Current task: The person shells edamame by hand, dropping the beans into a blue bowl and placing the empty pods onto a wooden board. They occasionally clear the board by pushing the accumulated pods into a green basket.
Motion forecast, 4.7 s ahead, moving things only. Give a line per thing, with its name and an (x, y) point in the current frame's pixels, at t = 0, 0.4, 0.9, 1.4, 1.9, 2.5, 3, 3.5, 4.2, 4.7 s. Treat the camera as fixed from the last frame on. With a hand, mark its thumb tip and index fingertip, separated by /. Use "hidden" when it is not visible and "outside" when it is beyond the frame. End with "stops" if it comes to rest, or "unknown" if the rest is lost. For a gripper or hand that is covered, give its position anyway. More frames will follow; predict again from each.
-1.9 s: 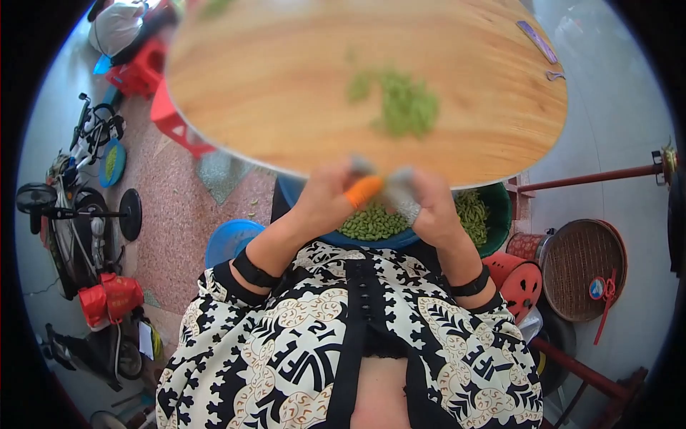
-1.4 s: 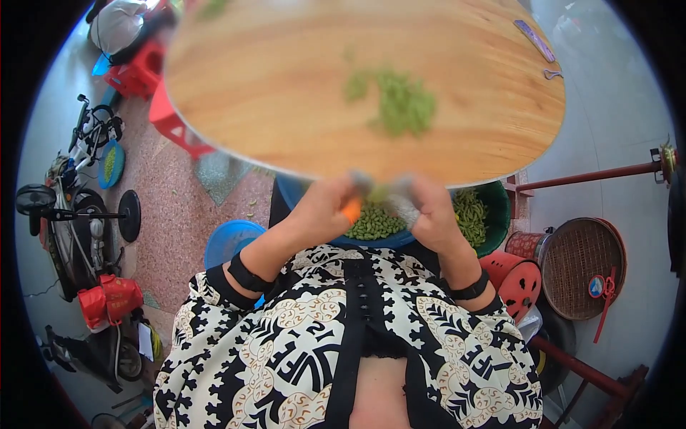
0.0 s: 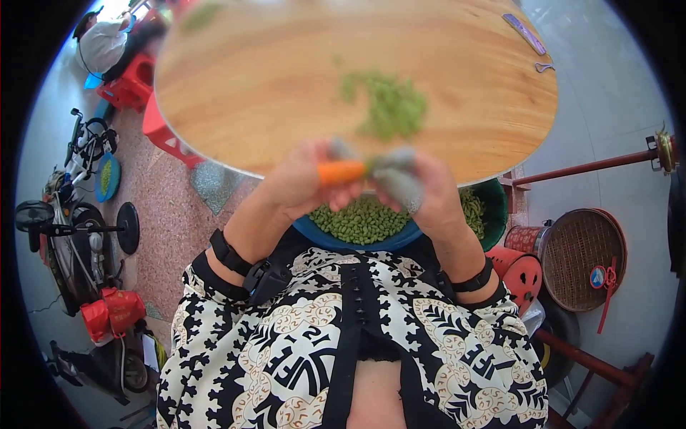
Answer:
green edamame pod: (371, 165) (370, 173) (369, 175) (377, 181) (364, 197) hidden hidden hidden hidden hidden
green edamame pod: hidden hidden hidden hidden hidden (351, 88) (357, 92) (379, 158) (371, 164) (376, 163)
left hand: (355, 160)/(357, 168) (358, 171)/(357, 178) (359, 175)/(356, 180) (375, 199)/(365, 187) (353, 202)/(359, 203) (337, 79)/(351, 76) (345, 99)/(345, 100) (367, 158)/(365, 166) (371, 183)/(361, 173) (356, 184)/(358, 170)
right hand: (385, 177)/(378, 170) (382, 186)/(376, 177) (373, 188)/(370, 180) (385, 192)/(380, 185) (373, 211)/(372, 205) (495, 223)/(496, 213) (423, 163)/(420, 148) (397, 169)/(389, 159) (379, 173)/(376, 166) (378, 177)/(375, 168)

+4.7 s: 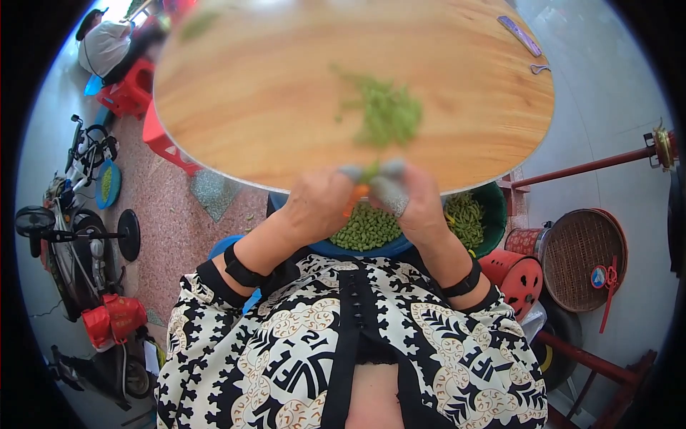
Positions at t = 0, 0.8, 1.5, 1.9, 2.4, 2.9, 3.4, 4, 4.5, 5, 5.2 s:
green edamame pod: (371, 172) (366, 192) hidden hidden hidden hidden hidden hidden hidden hidden hidden
green edamame pod: hidden hidden hidden (354, 96) (380, 158) (386, 175) (383, 180) (365, 199) hidden hidden hidden
left hand: (351, 192)/(353, 179) (361, 187)/(361, 201) (353, 212)/(361, 200) (343, 103)/(344, 94) (367, 170)/(362, 158) (366, 191)/(366, 174) (372, 191)/(372, 181) (363, 206)/(366, 211) (347, 228)/(356, 213) (340, 117)/(337, 109) (417, 185)/(415, 181)
right hand: (372, 186)/(369, 176) (374, 208)/(371, 202) (492, 220)/(496, 206) (468, 204)/(465, 195) (402, 174)/(392, 164) (397, 186)/(389, 182) (386, 191)/(385, 184) (386, 220)/(380, 209) (466, 221)/(472, 204) (477, 213)/(479, 199) (450, 215)/(444, 184)

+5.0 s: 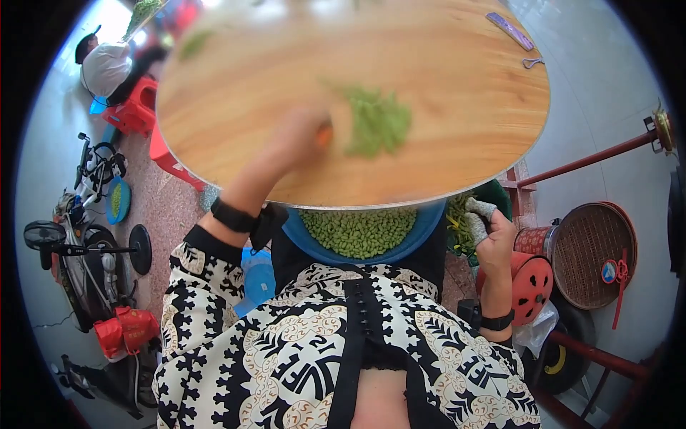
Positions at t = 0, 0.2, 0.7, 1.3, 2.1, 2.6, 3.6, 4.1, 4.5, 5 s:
green edamame pod: hidden hidden hidden (362, 179) (360, 197) (361, 196) (368, 195) (367, 202) (365, 196) (363, 196)
left hand: (328, 131)/(326, 123) (401, 192)/(400, 188) (350, 145)/(344, 136) (354, 190)/(350, 186) (354, 212)/(352, 203) (356, 203)/(355, 204) (358, 212)/(349, 199) (361, 212)/(356, 216) (357, 213)/(350, 208) (356, 210)/(351, 207)
right hand: (470, 216)/(472, 201) (435, 219)/(429, 189) (518, 218)/(520, 209) (380, 189)/(370, 185) (372, 198)/(366, 195) (376, 202)/(368, 196) (378, 199)/(372, 198) (382, 203)/(376, 195) (369, 204)/(364, 200) (364, 207)/(360, 201)

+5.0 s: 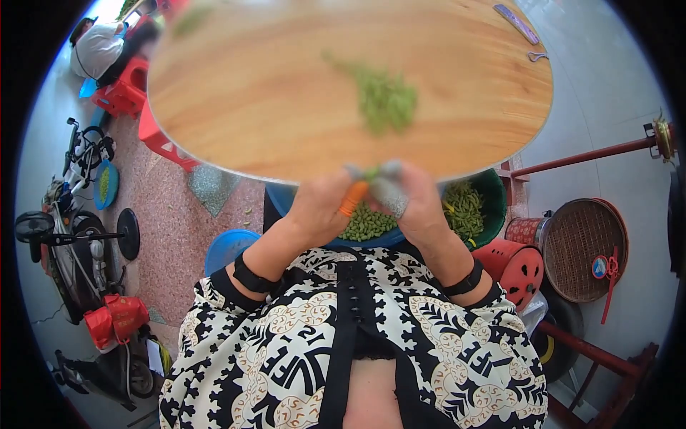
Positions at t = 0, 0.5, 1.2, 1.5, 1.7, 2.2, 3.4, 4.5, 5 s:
green edamame pod: (372, 174) (374, 179) (366, 191) (402, 198) hidden hidden hidden hidden hidden
green edamame pod: hidden hidden hidden hidden hidden hidden (317, 137) (353, 171) (385, 193)
left hand: (364, 188)/(358, 185) (358, 173)/(364, 192) (363, 200)/(365, 190) (345, 209)/(352, 206) (357, 226)/(360, 216) (375, 121)/(376, 121) (309, 144)/(318, 135) (347, 181)/(352, 166) (368, 205)/(364, 193)
right hand: (374, 185)/(369, 179) (381, 194)/(376, 187) (375, 205)/(372, 202) (410, 206)/(407, 200) (489, 211)/(493, 195) (465, 198)/(463, 189) (329, 129)/(329, 115) (367, 174)/(364, 162) (414, 204)/(408, 186)

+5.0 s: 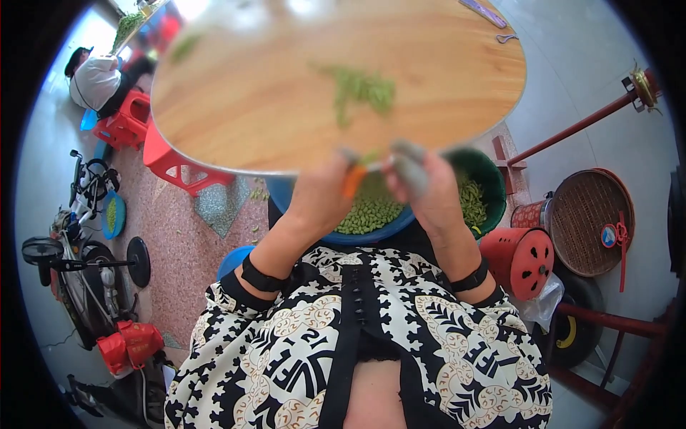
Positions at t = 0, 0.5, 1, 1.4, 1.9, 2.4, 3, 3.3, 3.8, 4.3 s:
green edamame pod: (371, 159) (373, 152) (366, 153) (366, 151) (362, 153) (356, 173) hidden hidden hidden hidden
green edamame pod: hidden hidden hidden (342, 116) (342, 116) (342, 116) (342, 116) (347, 110) (364, 145) (361, 151)
left hand: (357, 171)/(352, 162) (364, 168)/(355, 164) (359, 171)/(353, 168) (364, 167)/(352, 162) (353, 147)/(352, 159) (353, 182)/(355, 177) (359, 168)/(360, 158) (347, 123)/(338, 119) (359, 152)/(359, 141) (357, 155)/(356, 144)
right hand: (397, 163)/(390, 151) (385, 158)/(378, 159) (373, 155)/(369, 155) (371, 158)/(367, 153) (367, 162)/(361, 158) (370, 179)/(367, 176) (458, 177)/(456, 166) (404, 147)/(397, 143) (377, 144)/(369, 146) (372, 153)/(367, 152)

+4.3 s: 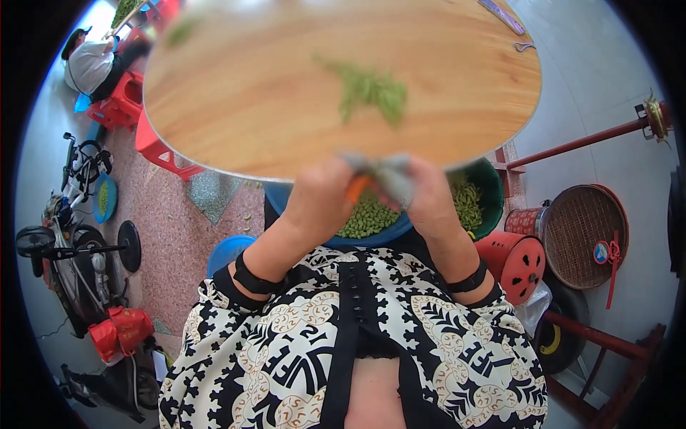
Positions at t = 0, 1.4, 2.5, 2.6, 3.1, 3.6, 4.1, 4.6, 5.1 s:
green edamame pod: (370, 175) (367, 180) (361, 188) (367, 191) (363, 186) stops
left hand: (365, 176)/(365, 165) (361, 189)/(357, 185) (363, 194)/(366, 179) (366, 196)/(369, 178) (356, 182)/(359, 174) (358, 184)/(362, 171) (362, 186)/(365, 176) (363, 190)/(357, 174) (357, 187)/(355, 171)
right hand: (381, 176)/(376, 174) (374, 194)/(371, 186) (375, 190)/(371, 190) (379, 190)/(373, 189) (375, 194)/(371, 177) (375, 193)/(371, 175) (373, 197)/(369, 182) stops

